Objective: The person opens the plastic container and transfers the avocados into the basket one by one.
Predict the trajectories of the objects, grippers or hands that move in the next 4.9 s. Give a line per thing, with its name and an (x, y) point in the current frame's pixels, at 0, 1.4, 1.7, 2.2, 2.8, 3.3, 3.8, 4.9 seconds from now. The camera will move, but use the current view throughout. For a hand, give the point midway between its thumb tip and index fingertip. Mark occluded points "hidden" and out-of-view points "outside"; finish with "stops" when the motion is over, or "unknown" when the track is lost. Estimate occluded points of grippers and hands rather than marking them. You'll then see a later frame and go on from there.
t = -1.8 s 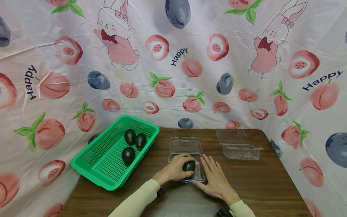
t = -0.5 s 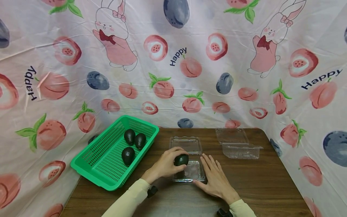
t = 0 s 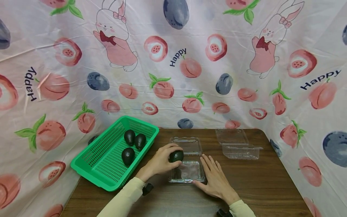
dark green avocado: (176, 156) (160, 149) (158, 148) (151, 146) (143, 144) (137, 142) (130, 143) (119, 141)
left hand: (176, 155) (161, 147) (158, 146) (151, 145) (144, 143) (137, 142) (130, 142) (119, 139)

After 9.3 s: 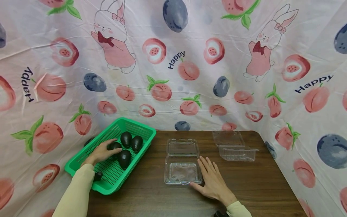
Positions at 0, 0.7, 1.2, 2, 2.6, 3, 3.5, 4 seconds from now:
left hand: (114, 144) (117, 141) (119, 140) (126, 134) (138, 137) (148, 142) (156, 148) (164, 157)

